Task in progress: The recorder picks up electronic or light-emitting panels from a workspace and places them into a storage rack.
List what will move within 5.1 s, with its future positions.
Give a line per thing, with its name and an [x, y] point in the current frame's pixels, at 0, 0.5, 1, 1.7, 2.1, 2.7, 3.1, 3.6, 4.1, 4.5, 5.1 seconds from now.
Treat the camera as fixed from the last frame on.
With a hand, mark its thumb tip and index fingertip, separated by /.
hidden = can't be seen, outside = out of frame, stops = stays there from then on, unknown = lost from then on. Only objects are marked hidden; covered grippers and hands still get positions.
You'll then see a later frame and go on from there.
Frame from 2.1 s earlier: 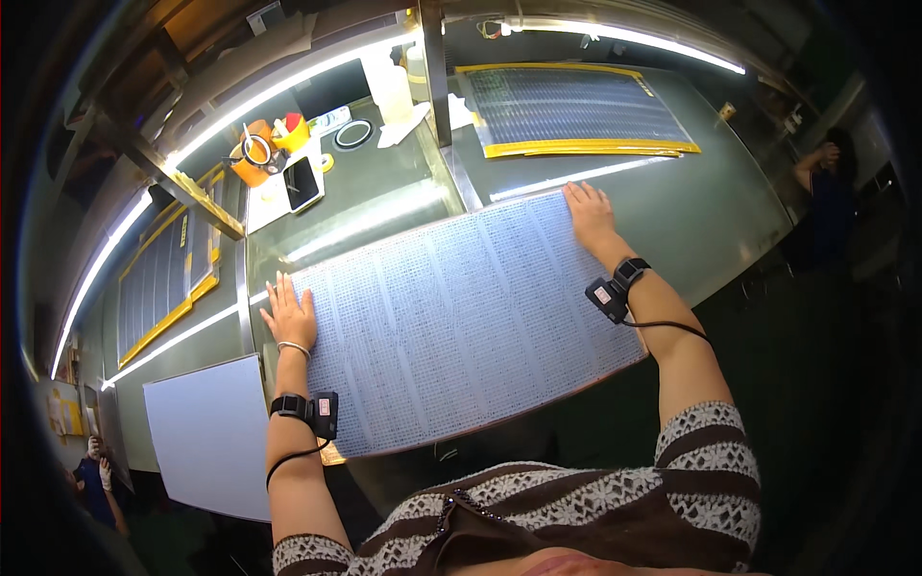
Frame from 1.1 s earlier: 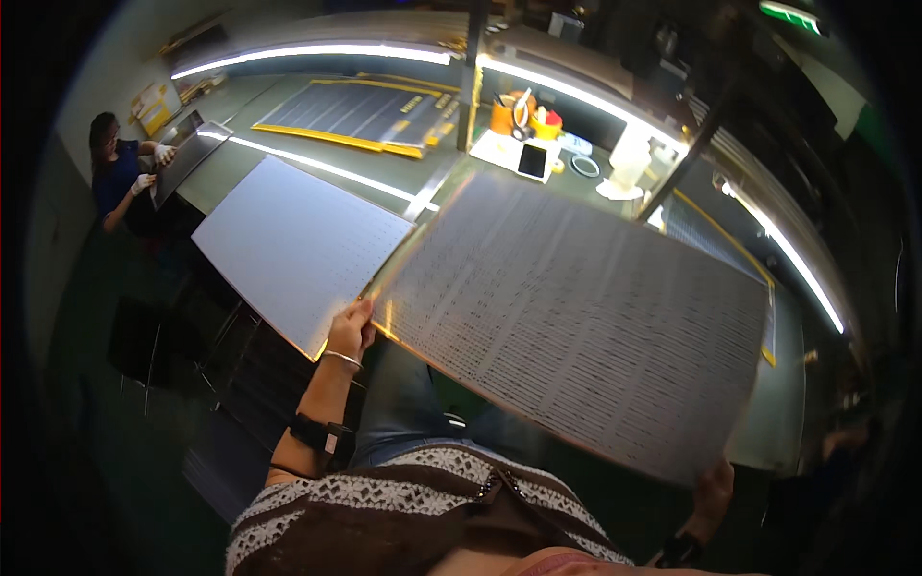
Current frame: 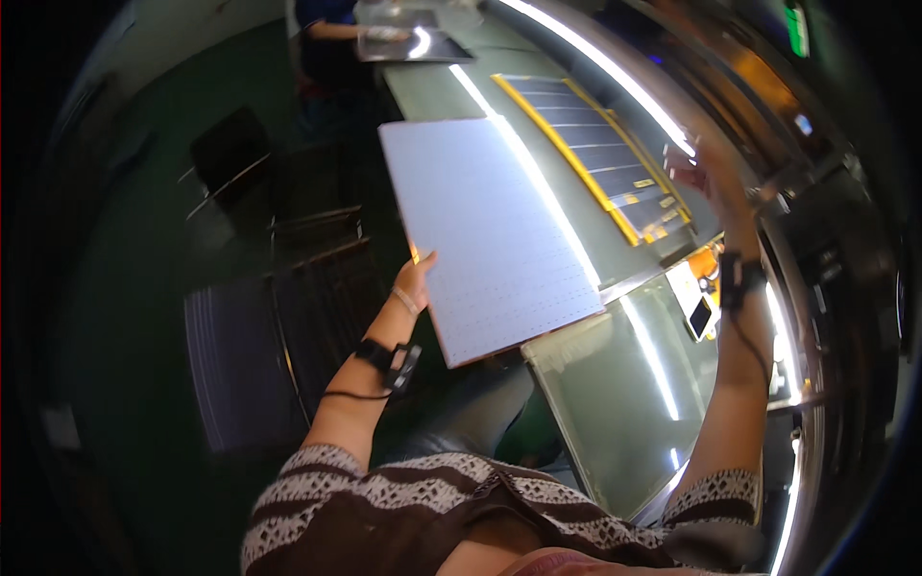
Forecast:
blue-grey copper-edged panel: [490, 238] [423, 237] [380, 291] [380, 333] [374, 319] [360, 319] [365, 323] [365, 323] [365, 323] [365, 323] hidden
blue-grey copper-edged panel: hidden hidden [308, 336] [308, 336] [308, 336] [308, 336] [308, 336] [309, 323] [313, 317] [283, 311] [413, 300]
left hand: [436, 252]/[442, 249] [344, 283]/[353, 280] [376, 415]/[388, 425] [404, 413]/[413, 412] [402, 412]/[410, 412] [376, 407]/[381, 418] [321, 340]/[319, 347] [319, 338]/[317, 348] [325, 334]/[323, 335] [249, 267]/[248, 279] [253, 235]/[254, 248]
right hand: [698, 143]/[680, 142] [500, 247]/[502, 258] [392, 311]/[405, 318] [376, 354]/[383, 353] [373, 350]/[380, 347] [362, 342]/[375, 330] [393, 373]/[398, 361] [378, 380]/[385, 373] [433, 374]/[431, 368] [403, 338]/[410, 332] [553, 280]/[520, 280]

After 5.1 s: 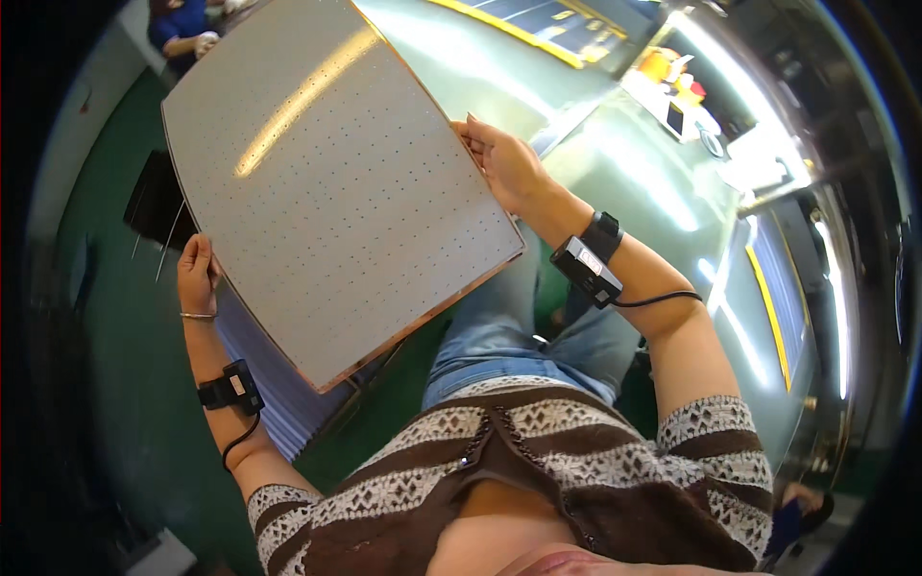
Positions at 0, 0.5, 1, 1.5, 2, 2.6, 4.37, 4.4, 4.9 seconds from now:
blue-grey copper-edged panel: [339, 194] [584, 59] [707, 71] [758, 104] [787, 77] [779, 276] [667, 256] stops
left hand: [204, 238]/[210, 248] [326, 126]/[343, 114] [388, 76]/[405, 88] [395, 73]/[419, 73] outside [667, 314]/[680, 297] [528, 293]/[508, 249] [527, 291]/[508, 248] [525, 283]/[507, 251]
right hand: [472, 117]/[442, 133] [681, 164]/[662, 155] [677, 235]/[658, 230] [708, 243]/[689, 226] [687, 128]/[685, 112] [656, 381]/[641, 364] [729, 291]/[725, 289] [731, 286]/[726, 284] [708, 295]/[708, 294]

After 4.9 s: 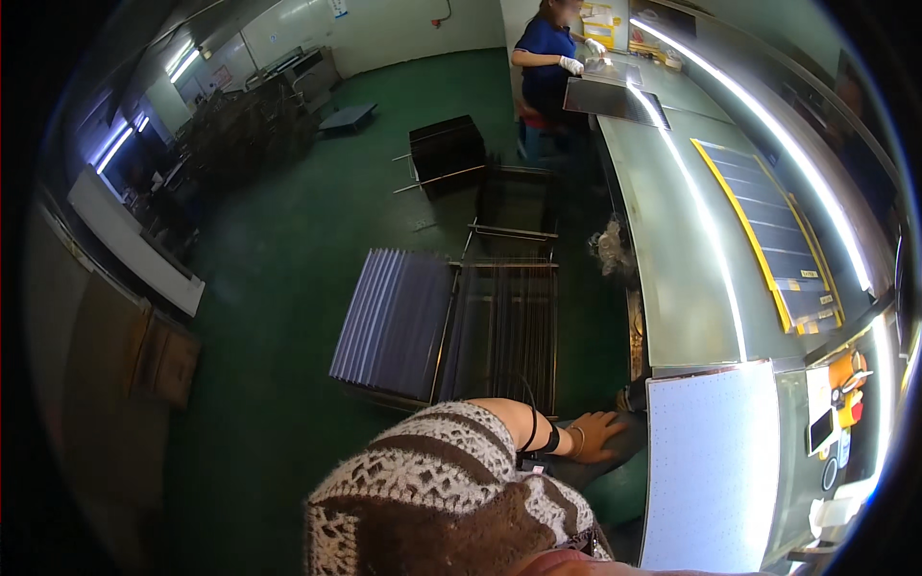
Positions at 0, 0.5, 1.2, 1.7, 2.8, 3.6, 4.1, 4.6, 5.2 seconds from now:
right hand: outside outside outside outside outside outside outside [876, 311]/[852, 304] [843, 213]/[842, 210]

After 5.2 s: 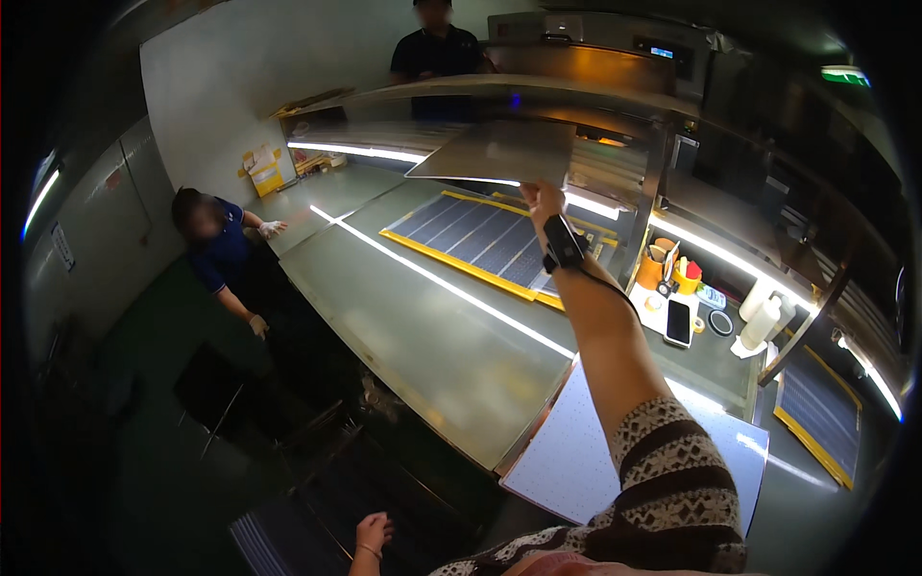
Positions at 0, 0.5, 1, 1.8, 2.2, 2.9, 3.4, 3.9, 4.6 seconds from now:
blue-grey copper-edged panel: [501, 153] [488, 311] [402, 370] [415, 386] [425, 379] stops
transparent film with banded black pattern: [501, 153] [490, 306] [407, 356] [409, 307] [557, 426] [630, 458] [622, 471] [628, 467] [628, 466]
left hand: [383, 514]/[386, 513] [363, 317]/[407, 328] [317, 383]/[352, 360] [376, 419]/[383, 415] [335, 393]/[370, 390] [545, 347]/[549, 345] [537, 350]/[539, 339] [555, 361]/[561, 342] [554, 359]/[567, 348]
right hand: [539, 174]/[537, 171] [627, 299]/[611, 284] [418, 463]/[397, 441] [458, 300]/[451, 302] [738, 442]/[731, 436] [710, 558]/[712, 563] [709, 568]/[713, 573] [721, 567]/[724, 574] [720, 569]/[724, 573]

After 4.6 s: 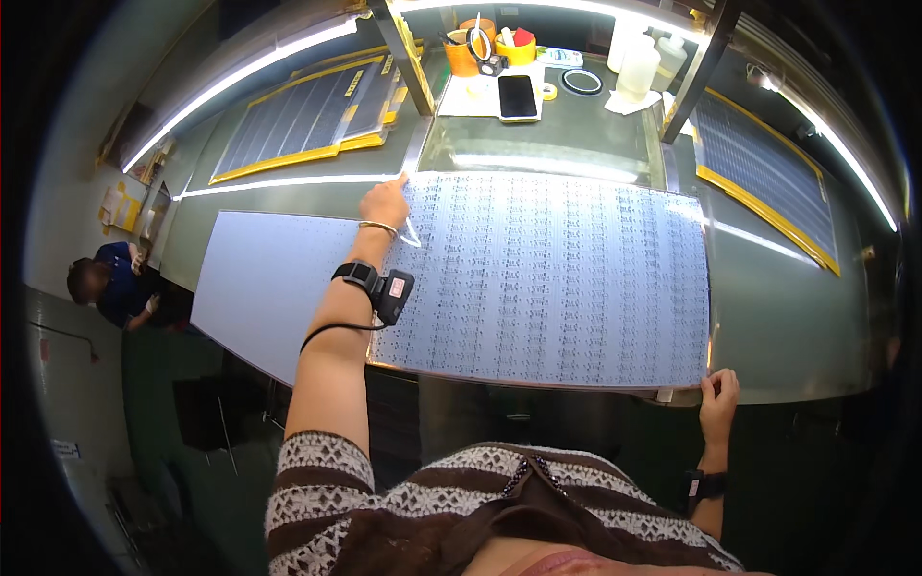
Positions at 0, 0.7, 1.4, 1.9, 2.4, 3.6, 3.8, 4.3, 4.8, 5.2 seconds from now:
blue-grey copper-edged panel: hidden hidden hidden hidden hidden [232, 268] [270, 317] [285, 315] [324, 277] [289, 279]
blue-grey copper-edged panel: [545, 276] [545, 276] [533, 281] [535, 278] [595, 230] hidden hidden hidden hidden hidden
blue-grey copper-edged panel: [277, 288] [277, 288] [277, 288] [277, 288] [272, 292] [558, 271] stops
transparent film with fine black pattern: hidden hidden hidden hidden hidden [234, 265] [274, 311] [290, 309] [309, 98] [533, 255]
transparent film with banded black pattern: [545, 276] [555, 283] [546, 261] [552, 252] [602, 219] hidden hidden hidden hidden hidden
left hand: [397, 196]/[408, 177] [422, 198]/[402, 175] [417, 372]/[382, 352] [387, 320]/[404, 330] [294, 355]/[296, 375] [203, 385]/[224, 310] [276, 375]/[291, 322] [293, 388]/[314, 331] [320, 332]/[325, 327] [307, 260]/[344, 260]
right hand: [709, 382]/[716, 388] [694, 219]/[690, 200] [626, 384]/[638, 344] [630, 347]/[633, 318] [687, 108]/[695, 120] [331, 252]/[298, 247] [393, 394]/[359, 369] [402, 362]/[397, 365] unknown

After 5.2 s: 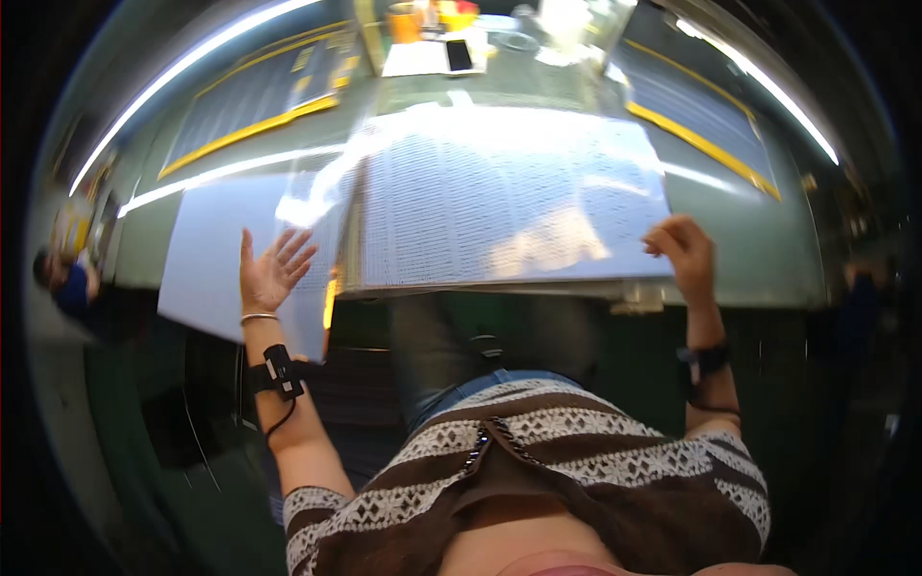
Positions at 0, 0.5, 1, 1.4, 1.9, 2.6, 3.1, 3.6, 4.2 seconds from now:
blue-grey copper-edged panel: [511, 199] [511, 199] [511, 199] [511, 199] [511, 199] [511, 199] [511, 199] [515, 217] [492, 277]
transparent film with fine black pattern: [475, 194] [528, 207] [533, 201] [532, 203] [525, 202] [509, 218] [507, 216] [511, 220] [495, 274]
left hand: [253, 233]/[290, 229] [339, 203]/[345, 194] [332, 219]/[337, 210] [326, 226]/[330, 218] [325, 229]/[328, 222] [358, 141]/[352, 135] [352, 154]/[340, 136] [365, 165]/[343, 147] [353, 323]/[321, 316]
right hand: [658, 233]/[657, 233] [663, 270]/[669, 276] [666, 271]/[672, 278] stops

